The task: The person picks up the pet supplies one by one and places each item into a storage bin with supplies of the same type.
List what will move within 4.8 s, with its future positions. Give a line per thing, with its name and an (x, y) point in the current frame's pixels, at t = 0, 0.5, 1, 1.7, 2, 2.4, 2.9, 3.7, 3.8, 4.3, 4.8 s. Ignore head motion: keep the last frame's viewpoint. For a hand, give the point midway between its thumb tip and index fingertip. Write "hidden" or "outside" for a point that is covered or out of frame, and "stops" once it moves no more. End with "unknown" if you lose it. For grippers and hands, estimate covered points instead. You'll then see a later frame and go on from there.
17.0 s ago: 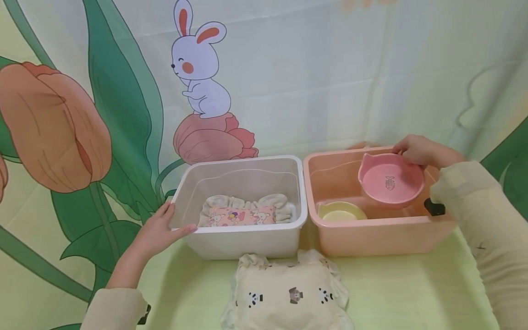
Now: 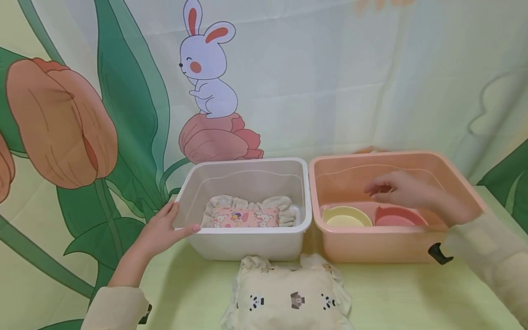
right hand: (350, 194) (348, 200) (344, 208) (340, 214) (337, 216) (335, 217) (331, 222) (320, 239) (319, 242) (315, 248) (313, 253)

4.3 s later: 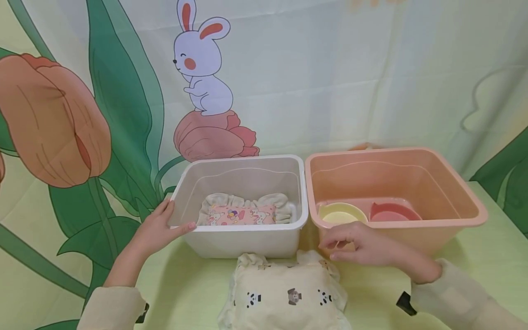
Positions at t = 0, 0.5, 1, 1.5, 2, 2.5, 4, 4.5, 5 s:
right hand: (311, 245) (309, 249) (307, 252) (305, 255) (303, 258) (300, 261) (293, 270) stops

